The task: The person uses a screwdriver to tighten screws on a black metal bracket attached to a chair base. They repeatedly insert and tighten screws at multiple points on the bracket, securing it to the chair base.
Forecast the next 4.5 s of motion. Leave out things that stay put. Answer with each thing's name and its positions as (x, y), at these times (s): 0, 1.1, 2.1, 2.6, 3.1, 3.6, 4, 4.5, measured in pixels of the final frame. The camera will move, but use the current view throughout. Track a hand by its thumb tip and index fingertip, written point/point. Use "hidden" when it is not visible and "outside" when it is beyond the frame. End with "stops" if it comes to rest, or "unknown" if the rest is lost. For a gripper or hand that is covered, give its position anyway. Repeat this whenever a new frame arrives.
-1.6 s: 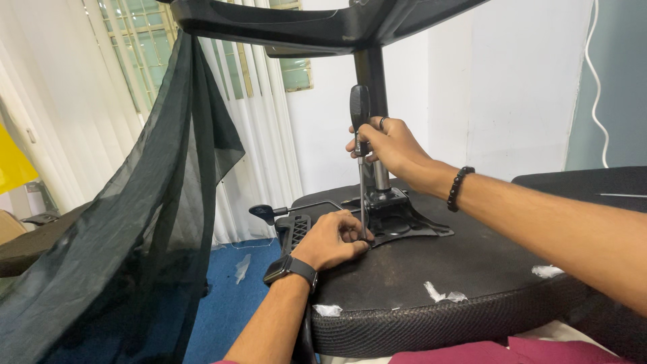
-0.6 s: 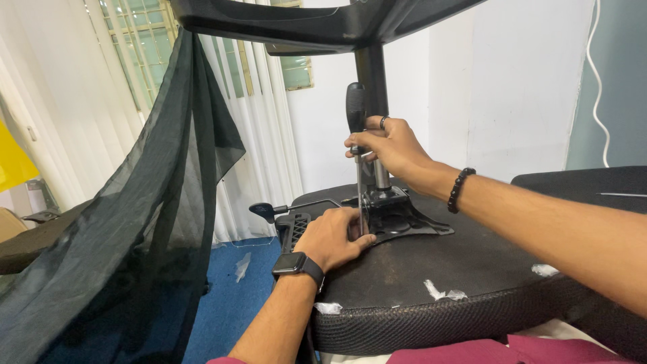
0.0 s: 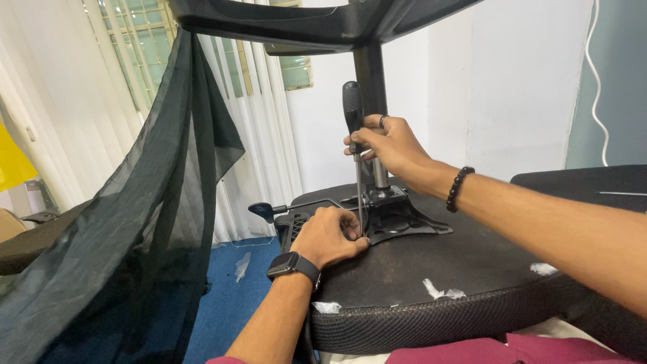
right hand: (355, 133)/(351, 130) (353, 130)/(355, 112) (346, 145)/(351, 134) (346, 146)/(350, 137) (355, 132)/(346, 135) (358, 134)/(350, 132) (350, 143)/(357, 128) (349, 145)/(358, 131)

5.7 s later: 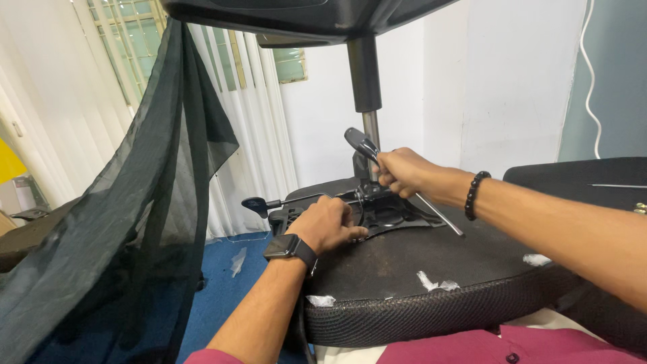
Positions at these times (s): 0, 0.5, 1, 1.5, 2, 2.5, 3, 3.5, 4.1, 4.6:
black-handled screwdriver: (396, 178) (413, 204) (421, 216) (421, 216) (390, 210) (384, 213) (395, 197) (426, 180) (636, 166) outside
small brass screw: hidden (360, 236) (358, 239) (357, 242) (354, 241) (358, 238) (364, 227) (394, 212) (583, 192) hidden
left hand: (363, 234)/(343, 230) (352, 235)/(355, 230) (361, 239)/(360, 227) (359, 225)/(343, 231) (353, 232)/(348, 229) (357, 254)/(350, 242) (364, 240)/(355, 232) (393, 215)/(376, 203) (478, 213)/(464, 209) (455, 221)/(448, 216)
right hand: (381, 166)/(377, 175) (396, 205)/(400, 204) (399, 219)/(403, 206) (400, 221)/(405, 207) (368, 243)/(383, 229) (360, 236)/(371, 230) (366, 217)/(378, 212) (397, 206)/(412, 186) (582, 186)/(602, 181) (603, 173)/(623, 179)

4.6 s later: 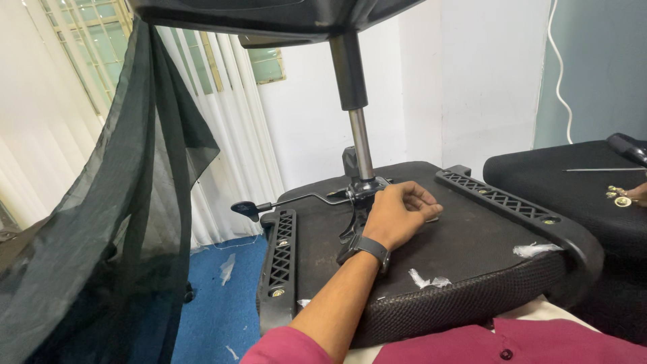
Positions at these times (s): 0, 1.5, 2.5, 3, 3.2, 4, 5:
black-handled screwdriver: (639, 155) (391, 108) (376, 125) (378, 128) (379, 129) (381, 134) (383, 138)
small brass screw: hidden (381, 178) (380, 180) (383, 182) (385, 183) (389, 192) (387, 191)
left hand: (438, 211)/(431, 206) (358, 167)/(350, 173) (375, 182)/(355, 174) (376, 183)/(358, 173) (376, 182)/(358, 175) (378, 186)/(362, 182) (378, 188)/(363, 182)
right hand: (578, 153)/(597, 158) (388, 93)/(401, 70) (372, 113)/(376, 76) (372, 100)/(378, 101) (367, 99)/(372, 96) (372, 113)/(381, 106) (369, 104)/(380, 98)

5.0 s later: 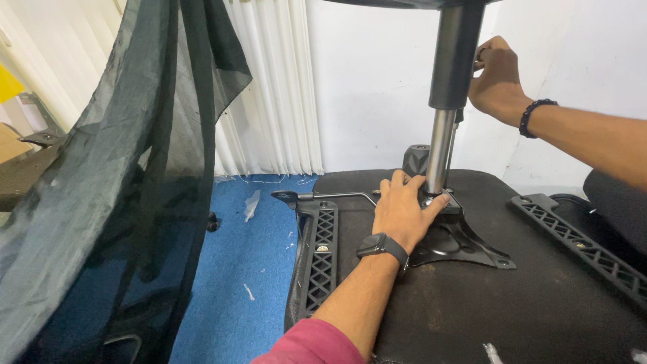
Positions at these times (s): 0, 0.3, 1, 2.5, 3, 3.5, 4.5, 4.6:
right hand: (454, 72)/(469, 66) (454, 73)/(466, 72) (457, 74)/(468, 61) (467, 66)/(467, 64) (465, 70)/(468, 67) (459, 70)/(467, 64) (455, 75)/(462, 64) (455, 77)/(461, 63)

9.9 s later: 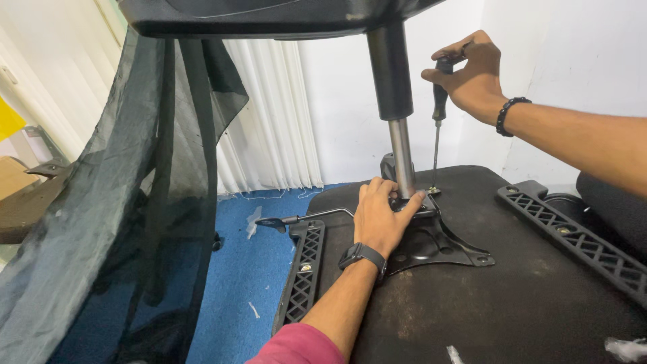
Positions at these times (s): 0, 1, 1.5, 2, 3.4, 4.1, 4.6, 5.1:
black-handled screwdriver: (439, 121) (441, 122) (443, 122) (443, 121) (481, 121) (488, 215) (504, 222) (498, 228)
right hand: (429, 73)/(439, 64) (439, 70)/(442, 55) (443, 68)/(448, 49) (446, 68)/(446, 56) (469, 69)/(471, 63) (430, 186)/(439, 189) (441, 183)/(446, 181) (431, 190)/(439, 188)

